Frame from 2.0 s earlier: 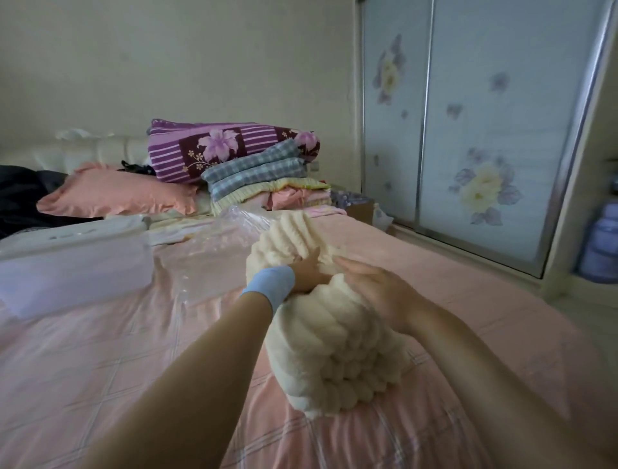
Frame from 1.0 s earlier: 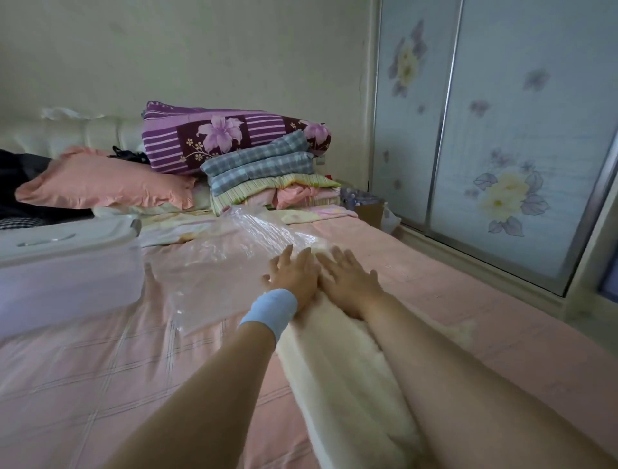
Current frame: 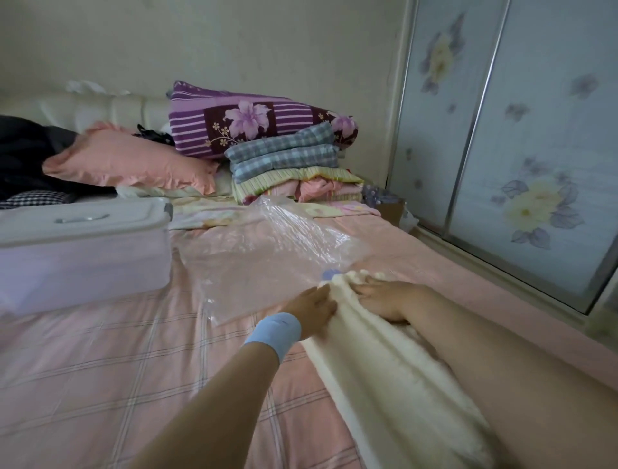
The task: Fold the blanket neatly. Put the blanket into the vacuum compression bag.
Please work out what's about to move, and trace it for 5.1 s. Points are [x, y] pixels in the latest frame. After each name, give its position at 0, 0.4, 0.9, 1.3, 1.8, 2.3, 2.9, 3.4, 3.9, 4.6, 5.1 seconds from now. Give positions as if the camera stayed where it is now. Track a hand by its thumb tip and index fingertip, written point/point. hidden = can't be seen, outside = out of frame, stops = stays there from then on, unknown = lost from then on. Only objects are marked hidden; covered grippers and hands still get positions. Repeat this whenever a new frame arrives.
cream ribbed fluffy blanket: [396, 372] [386, 327] stops
clear vacuum bag with blue valve: [266, 256] [266, 256] [261, 257] [248, 253] [77, 314] [82, 350] outside outside outside outside [54, 442]
left hand: [337, 303]/[331, 291] [257, 278]/[258, 261] [209, 302]/[214, 302] [153, 287]/[164, 286] outside [82, 465]/[103, 421] [137, 380]/[80, 331] outside outside [2, 435]/[22, 399] outside
right hand: [359, 298]/[351, 282] [276, 276]/[275, 271] [256, 306]/[251, 305] [235, 290]/[227, 295] [126, 403]/[110, 372] [177, 424]/[175, 404] [148, 465]/[98, 444] outside/[97, 432] outside outside/[58, 456] [208, 460]/[217, 408]

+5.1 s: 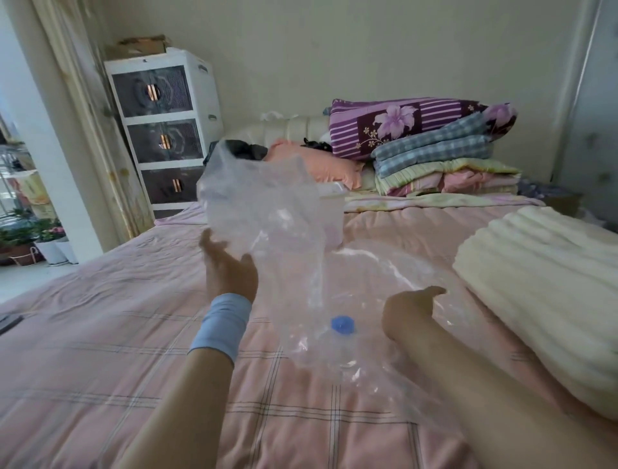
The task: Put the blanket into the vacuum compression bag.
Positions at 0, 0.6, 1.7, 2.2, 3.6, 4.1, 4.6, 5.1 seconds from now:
cream ribbed fluffy blanket: [550, 290] [550, 290] [550, 290] [550, 290] [550, 290] [550, 290] [550, 290] outside
clear vacuum bag with blue valve: [323, 285] [303, 316] [300, 311] [278, 279] [266, 331] [284, 319] [289, 318] [311, 312]
left hand: [240, 257]/[212, 230] [273, 342]/[253, 322] [282, 325]/[261, 293] [260, 236]/[249, 235] [340, 312]/[333, 305] [315, 343]/[290, 312] [356, 355]/[334, 320] [456, 299]/[447, 280]
right hand: [403, 328]/[402, 305] [330, 328]/[336, 300] [429, 334]/[394, 292] [382, 287]/[373, 297] [379, 329]/[369, 309] [358, 342]/[361, 301] [371, 340]/[376, 310] [507, 301]/[526, 258]

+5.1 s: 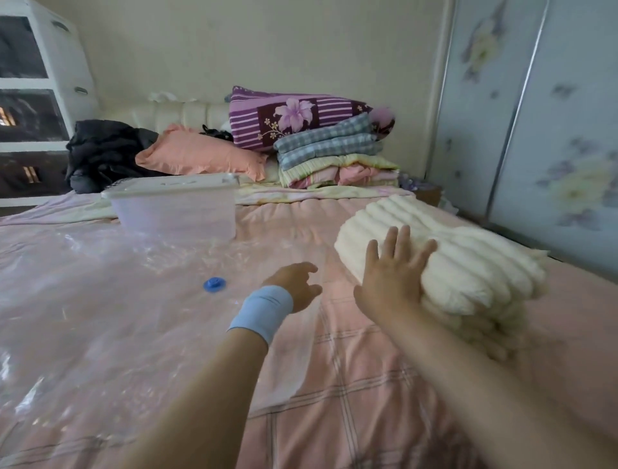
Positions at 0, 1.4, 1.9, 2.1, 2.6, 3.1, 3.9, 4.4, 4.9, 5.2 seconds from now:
cream ribbed fluffy blanket: [444, 266] [406, 256] [418, 277] [407, 271] [393, 262] [388, 258] [390, 251] [373, 257] [347, 268] [344, 262]
clear vacuum bag with blue valve: [145, 329] [145, 329] [145, 329] [145, 329] [145, 329] [145, 329] [109, 324] [93, 323] [79, 313] [82, 320]
left hand: [321, 284]/[316, 267] [377, 206]/[363, 222] [306, 249]/[325, 274] [330, 243]/[319, 263] [340, 272]/[341, 229] [303, 288]/[285, 249] [254, 311]/[282, 306] [248, 298]/[252, 278] [234, 242]/[235, 201] [235, 244]/[249, 216]
right hand: [360, 281]/[375, 242] [489, 204]/[464, 200] [353, 254]/[371, 233] [353, 246]/[349, 236] [334, 310]/[334, 240] [315, 297]/[305, 252] [315, 279]/[313, 242] [310, 283]/[297, 241] [277, 295]/[254, 265] [273, 315]/[265, 250]

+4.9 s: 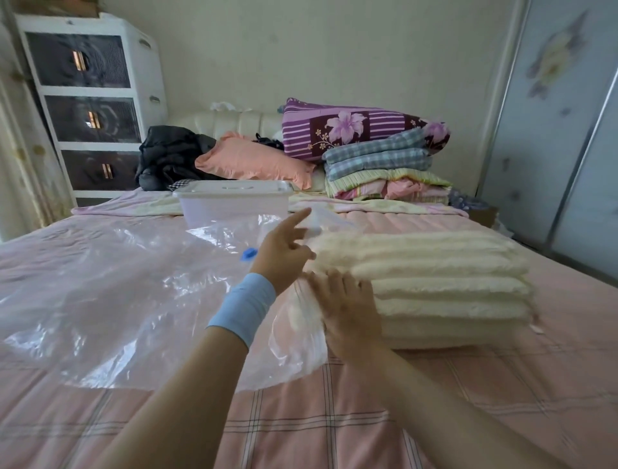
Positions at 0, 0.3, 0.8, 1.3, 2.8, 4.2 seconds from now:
cream ribbed fluffy blanket: [415, 288] [410, 282] [414, 278] [388, 280] [368, 275] [316, 282]
clear vacuum bag with blue valve: [169, 305] [169, 311] [178, 313] [181, 306] [158, 313] [177, 307]
left hand: [303, 251]/[307, 212] [301, 253]/[317, 227] [324, 259]/[326, 236] [314, 259]/[309, 243] [307, 334]/[315, 320] [325, 252]/[314, 235]
right hand: [339, 308]/[318, 275] [331, 327]/[329, 262] [348, 256]/[345, 247] [359, 261]/[346, 256] [373, 295]/[362, 270] [358, 270]/[385, 252]

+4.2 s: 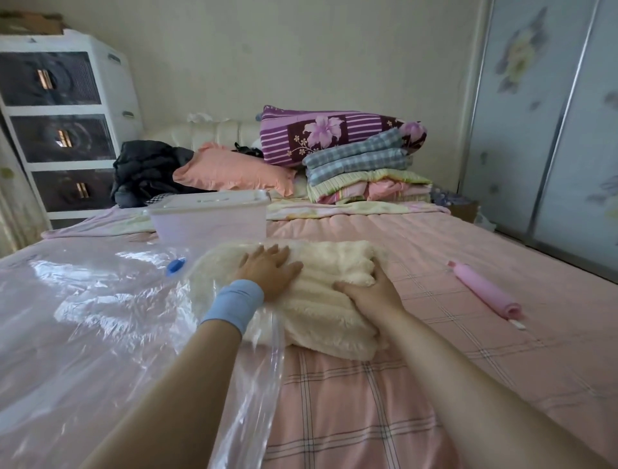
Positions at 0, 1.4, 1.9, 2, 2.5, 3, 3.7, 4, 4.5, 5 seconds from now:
cream ribbed fluffy blanket: [290, 295] [253, 285] [235, 295] [235, 294] [243, 295] [226, 302] [216, 293] [196, 297] [192, 297] [240, 287]
clear vacuum bag with blue valve: [130, 338] [62, 321] [26, 366] [26, 372] [64, 343] [70, 336] [71, 338] [64, 340] [47, 340] [115, 320]
left hand: [298, 262]/[287, 245] [214, 392]/[228, 368] [246, 383]/[248, 386] [247, 324]/[249, 333] [253, 255]/[249, 248] [257, 241]/[251, 242] [252, 265]/[252, 246] [247, 268]/[257, 248] [240, 327]/[207, 265] [290, 316]/[271, 254]
right hand: [331, 280]/[360, 257] [275, 342]/[284, 280] [259, 334]/[256, 309] [273, 300]/[267, 289] [301, 252]/[308, 265] [277, 283]/[283, 251] [269, 254]/[289, 258] [250, 262]/[263, 255] [270, 297]/[240, 260] [307, 263]/[296, 257]

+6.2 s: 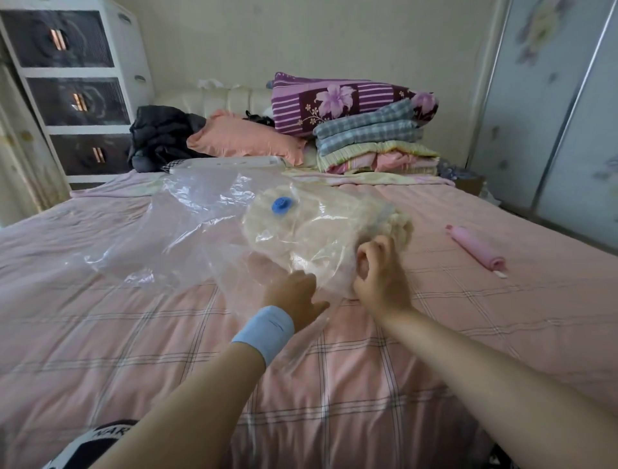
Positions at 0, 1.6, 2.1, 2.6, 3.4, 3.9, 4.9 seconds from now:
cream ribbed fluffy blanket: [323, 230] [309, 230] [308, 227] [294, 222] [284, 224] [283, 228] [301, 204]
clear vacuum bag with blue valve: [237, 237] [238, 240] [243, 225] [246, 233] [228, 243] [229, 240] [219, 178]
left hand: [330, 302]/[309, 289] [360, 195]/[355, 216] [370, 193]/[362, 203] [349, 196]/[347, 189] [316, 310]/[310, 278] [309, 309]/[311, 299] [338, 179]/[333, 175]
right hand: [357, 270]/[361, 256] [374, 208]/[372, 212] [351, 220]/[349, 213] [361, 220]/[354, 219] [349, 269]/[323, 256] [358, 284]/[328, 261] [338, 210]/[338, 197]

